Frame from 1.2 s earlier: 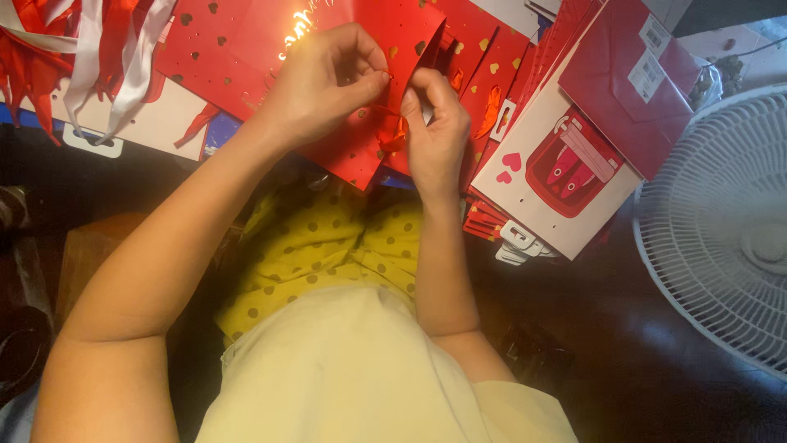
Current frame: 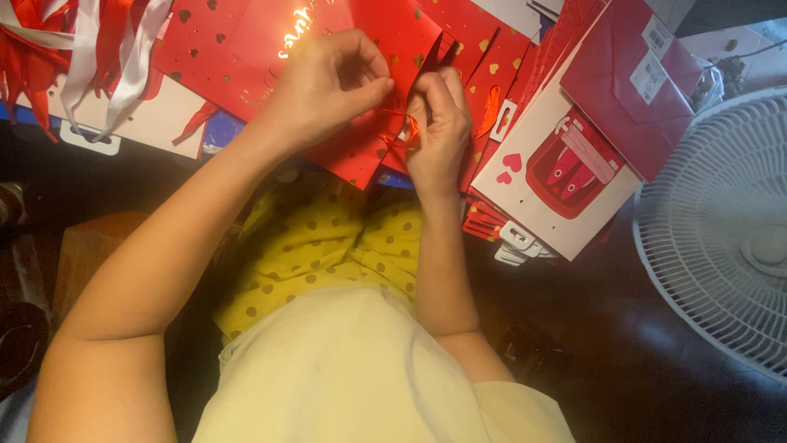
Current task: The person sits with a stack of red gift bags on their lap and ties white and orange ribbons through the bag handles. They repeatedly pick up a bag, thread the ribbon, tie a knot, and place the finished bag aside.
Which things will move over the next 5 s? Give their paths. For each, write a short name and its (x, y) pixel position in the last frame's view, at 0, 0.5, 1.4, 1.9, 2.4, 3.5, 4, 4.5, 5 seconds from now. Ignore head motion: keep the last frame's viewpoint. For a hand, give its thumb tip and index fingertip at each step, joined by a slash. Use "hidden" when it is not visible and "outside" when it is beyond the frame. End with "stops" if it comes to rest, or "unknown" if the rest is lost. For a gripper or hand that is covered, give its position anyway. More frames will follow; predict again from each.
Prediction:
red gift bag with gold hearts and lettering: (301, 59) (305, 59) (315, 54) (327, 47) (327, 39) (329, 39) (329, 40) (325, 38) (319, 33)
orange-red satin ribbon: (408, 132) (391, 119) (359, 18) (403, 39) (404, 41) (381, 59) (366, 40) (387, 70) (370, 80)
left hand: (383, 84)/(375, 79) (383, 84)/(391, 70) (389, 143)/(382, 88) (398, 114)/(386, 105) (392, 85)/(371, 81) (382, 100)/(366, 79) (374, 71)/(372, 68) (385, 126)/(372, 81) (374, 108)/(361, 80)
right hand: (413, 94)/(415, 97) (416, 87)/(416, 83) (435, 71)/(430, 67) (438, 77)/(440, 67) (404, 95)/(417, 82) (410, 96)/(417, 89) (409, 95)/(419, 104) (412, 115)/(413, 101) (395, 114)/(403, 94)

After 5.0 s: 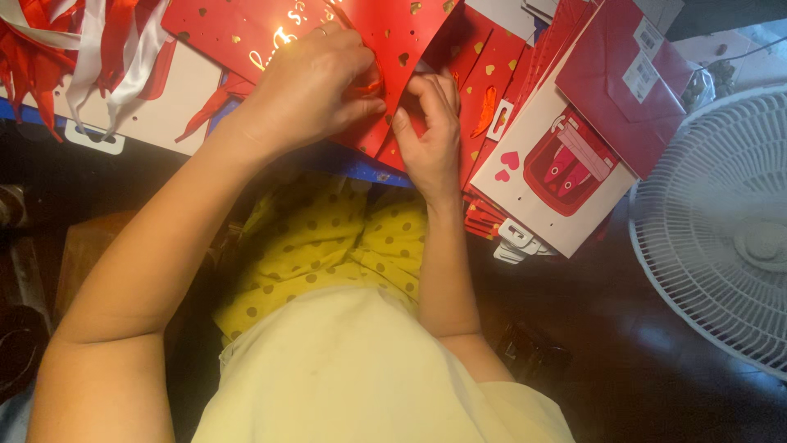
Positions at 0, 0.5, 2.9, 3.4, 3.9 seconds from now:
red gift bag with gold hearts and lettering: (320, 32) (321, 34) (336, 50) (451, 36) (408, 65)
right hand: (394, 112)/(402, 92) (395, 104)/(397, 102) (410, 126)/(377, 76) (531, 101)/(539, 53) (509, 87)/(510, 64)

